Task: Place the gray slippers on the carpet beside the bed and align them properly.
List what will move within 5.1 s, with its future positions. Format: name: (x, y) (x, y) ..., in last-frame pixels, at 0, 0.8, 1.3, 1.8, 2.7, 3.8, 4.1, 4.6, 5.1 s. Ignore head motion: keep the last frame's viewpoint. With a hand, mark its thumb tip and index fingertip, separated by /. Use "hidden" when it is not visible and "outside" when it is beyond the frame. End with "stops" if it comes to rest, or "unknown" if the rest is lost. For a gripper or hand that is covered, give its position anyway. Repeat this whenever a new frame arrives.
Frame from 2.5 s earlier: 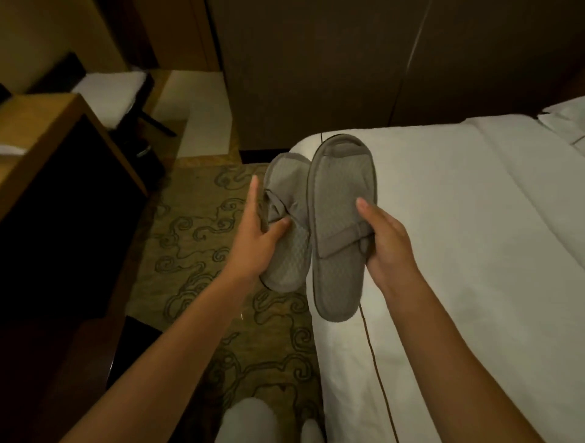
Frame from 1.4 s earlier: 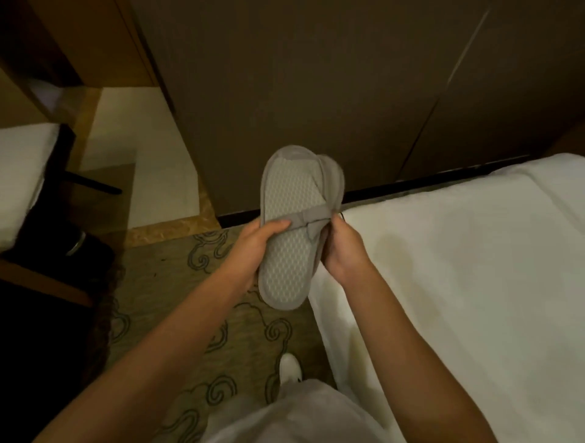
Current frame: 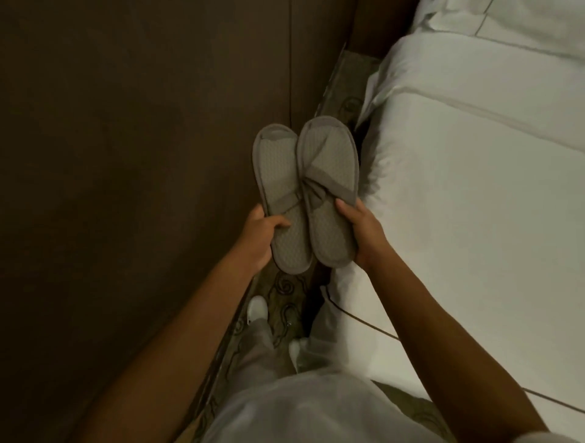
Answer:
gray slipper: (282, 199) (309, 160) (307, 194) (305, 210) (306, 204) (305, 212) stops
gray slipper: (328, 191) (334, 146) (322, 182) (319, 196) stops
left hand: (289, 223)/(289, 202) (310, 175)/(310, 166) (310, 203)/(308, 198) (309, 218)/(307, 217) (301, 211)/(292, 207) (297, 204)/(292, 197) (312, 194)/(314, 188) (314, 201)/(316, 191) (316, 197)/(316, 195)
right hand: (336, 202)/(333, 190) (338, 147)/(341, 142) (325, 179)/(326, 177) (322, 195)/(324, 192) (314, 207)/(318, 209) (313, 205)/(318, 202) (312, 209)/(317, 207) (309, 213)/(308, 216) (306, 211)/(307, 213)

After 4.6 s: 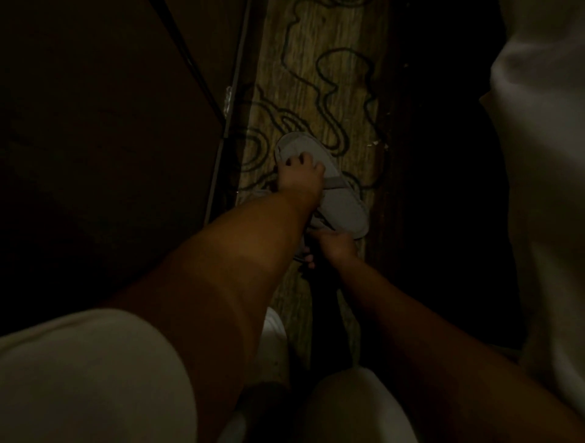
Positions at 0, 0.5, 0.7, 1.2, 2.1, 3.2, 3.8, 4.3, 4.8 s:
gray slipper: (304, 237) (309, 228) (311, 218) (312, 218) (313, 210) (319, 204) (312, 204) (312, 208) (311, 209)
gray slipper: (324, 185) (323, 181) (315, 170) (314, 170) (317, 163) (321, 158) (315, 157) (313, 160) (313, 162)
left hand: (315, 192)/(314, 160) (318, 181)/(316, 171) (312, 175)/(304, 168) (308, 182)/(294, 169) (276, 169)/(269, 155) (310, 163)/(308, 133) (335, 179)/(326, 146) (316, 179)/(320, 163) (323, 174)/(329, 160)
right hand: (309, 234)/(307, 244) (297, 226)/(302, 229) (304, 225)/(311, 219) (315, 220)/(321, 222) (303, 217)/(305, 219) (308, 204)/(314, 212) (310, 202)/(311, 210) (308, 205)/(310, 216) (307, 210)/(309, 222)

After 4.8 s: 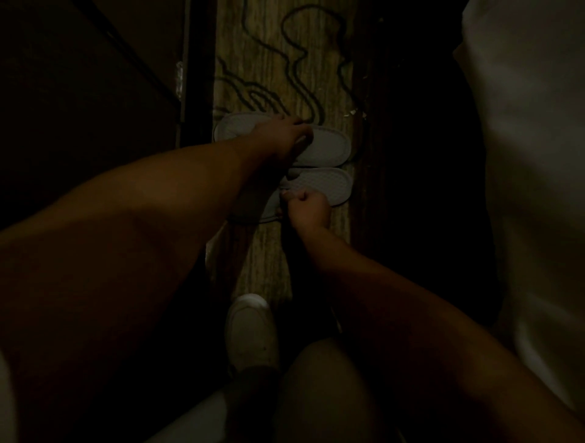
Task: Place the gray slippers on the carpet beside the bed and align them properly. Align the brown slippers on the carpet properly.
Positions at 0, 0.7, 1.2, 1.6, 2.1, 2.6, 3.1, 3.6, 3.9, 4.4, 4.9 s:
left hand: (299, 152)/(305, 136) (266, 154)/(258, 121) unknown
right hand: (284, 192)/(287, 205) (272, 198)/(309, 178) unknown

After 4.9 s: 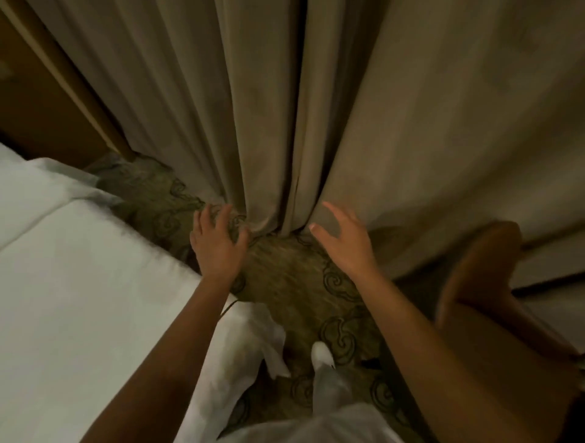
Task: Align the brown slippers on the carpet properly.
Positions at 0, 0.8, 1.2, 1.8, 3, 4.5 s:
brown mesh slipper: hidden (214, 250) (214, 250) (214, 250) (214, 249) (201, 249)
left hand: (244, 228)/(230, 208) (140, 176)/(124, 174) (129, 183)/(114, 185) (173, 228)/(165, 230) (197, 249)/(198, 258) (201, 247)/(197, 247)
right hand: (311, 224)/(322, 204) (175, 162)/(181, 154) (160, 166)/(163, 161) (184, 223)/(186, 218) (213, 245)/(215, 241) (205, 235)/(205, 229)

